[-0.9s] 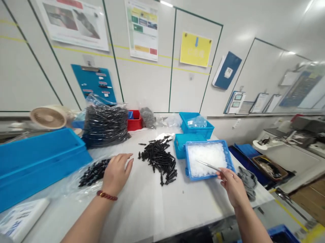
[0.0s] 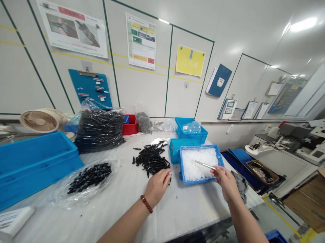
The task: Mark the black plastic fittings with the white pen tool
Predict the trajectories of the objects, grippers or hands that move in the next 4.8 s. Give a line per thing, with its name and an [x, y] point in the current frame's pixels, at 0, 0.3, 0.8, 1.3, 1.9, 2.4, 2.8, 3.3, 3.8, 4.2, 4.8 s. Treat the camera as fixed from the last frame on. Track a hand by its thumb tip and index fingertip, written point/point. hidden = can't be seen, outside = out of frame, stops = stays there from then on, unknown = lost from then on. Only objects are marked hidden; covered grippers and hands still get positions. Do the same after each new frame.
white and silver pen tool: [209, 167] [204, 166] [207, 166] [193, 184] [181, 190] [180, 186] [230, 172] [229, 170] [228, 166] [229, 166] [223, 161]
left hand: [170, 175]/[172, 172] [171, 176]/[173, 173] [170, 175]/[172, 172] [176, 182]/[175, 179] [181, 191]/[176, 193] [181, 196]/[180, 185] [174, 182]/[178, 174] [174, 182]/[178, 175] [174, 183]/[178, 177] stops
right hand: [215, 166]/[213, 167] [208, 165]/[206, 166] [212, 171]/[210, 167] [201, 183]/[199, 184] [181, 190]/[177, 179] [182, 188]/[176, 177] [237, 177]/[235, 176] [236, 173]/[233, 173] [234, 168]/[229, 168] [238, 171]/[234, 171] [230, 164]/[226, 164]

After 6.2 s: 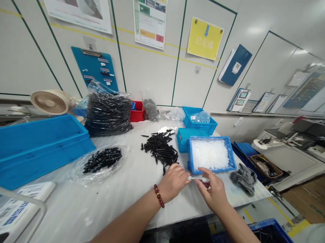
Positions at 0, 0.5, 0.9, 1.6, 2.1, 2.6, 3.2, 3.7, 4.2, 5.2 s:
white and silver pen tool: [197, 179] [192, 179] [192, 180] [190, 179] [194, 180] [250, 162] [247, 157] [248, 161] [241, 160] [240, 157]
left hand: [192, 180]/[188, 179] [192, 180]/[189, 179] [194, 183]/[191, 184] [192, 181]/[191, 180] [191, 182]/[192, 180] [187, 176]/[192, 167] [186, 174]/[191, 167] [186, 174]/[192, 168] stops
right hand: [196, 179]/[196, 170] [191, 182]/[192, 163] [200, 179]/[190, 173] [196, 177]/[187, 169] [192, 180]/[190, 180] [257, 163]/[253, 163] [256, 159]/[254, 160] [257, 162]/[255, 164] [250, 163]/[248, 166] [247, 160]/[246, 160]

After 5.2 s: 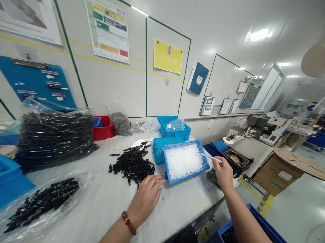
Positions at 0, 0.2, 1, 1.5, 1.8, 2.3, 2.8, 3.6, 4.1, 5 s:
white and silver pen tool: [209, 157] [208, 156] [195, 163] [178, 181] [175, 186] [168, 189] [212, 172] [218, 176] [216, 174] [218, 169]
left hand: [159, 187]/[165, 181] [159, 187]/[166, 182] [159, 182]/[159, 178] [161, 184]/[158, 187] [165, 189]/[162, 191] [166, 191]/[164, 192] [160, 186]/[165, 176] stops
right hand: [214, 158]/[214, 158] [211, 158]/[212, 157] [203, 164]/[203, 166] [185, 177]/[186, 180] [177, 187]/[180, 183] [168, 190]/[166, 187] [215, 172]/[213, 172] [224, 176]/[222, 178] [219, 173]/[218, 173] [228, 171]/[226, 172]

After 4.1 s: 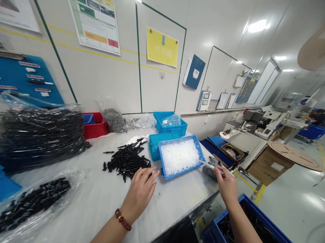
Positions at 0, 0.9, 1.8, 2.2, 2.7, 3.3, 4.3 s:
white and silver pen tool: [212, 167] [214, 163] [210, 162] [196, 166] [175, 177] [187, 189] [182, 190]
left hand: [153, 182]/[159, 172] [153, 182]/[161, 173] [153, 181]/[160, 173] [156, 180]/[156, 176] [156, 180]/[153, 183] [158, 185]/[157, 185] [164, 195]/[164, 198]
right hand: [215, 167]/[214, 167] [223, 165]/[222, 166] [217, 162]/[217, 165] [206, 166]/[203, 168] [185, 175]/[185, 177] [194, 185]/[195, 187] [189, 185]/[190, 187]

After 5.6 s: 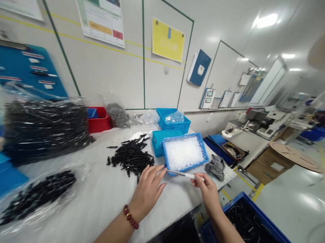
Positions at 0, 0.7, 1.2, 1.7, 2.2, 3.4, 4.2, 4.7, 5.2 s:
white and silver pen tool: [185, 175] [215, 158] [216, 161] [211, 155] [207, 153] [175, 184] [221, 160] [220, 159] [218, 159]
left hand: [165, 181]/[168, 170] [164, 180]/[168, 168] [164, 180]/[168, 169] [163, 180]/[168, 169] [163, 178]/[166, 169] [171, 186]/[169, 179] [164, 180]/[166, 167] stops
right hand: [198, 174]/[195, 175] [220, 159]/[218, 159] [222, 161]/[220, 163] [216, 156]/[214, 156] [215, 156]/[213, 155] [182, 180]/[179, 181] [229, 160]/[226, 163] [226, 156]/[224, 160] [222, 155]/[222, 159]

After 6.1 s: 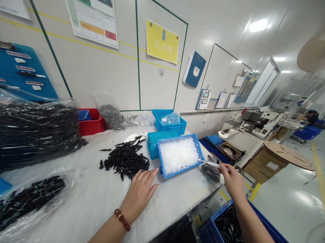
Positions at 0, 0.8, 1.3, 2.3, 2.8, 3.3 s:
white and silver pen tool: [212, 164] [209, 158] [205, 156] [168, 186] [209, 163] [211, 161]
left hand: [156, 183]/[159, 170] [157, 183]/[160, 171] [155, 180]/[158, 172] [161, 186]/[160, 187] [156, 182]/[158, 168] [155, 181]/[158, 168]
right hand: [221, 164]/[218, 166] [215, 160]/[213, 159] [210, 161]/[209, 158] [175, 182]/[173, 182] [218, 166]/[215, 165] [217, 162]/[215, 162]

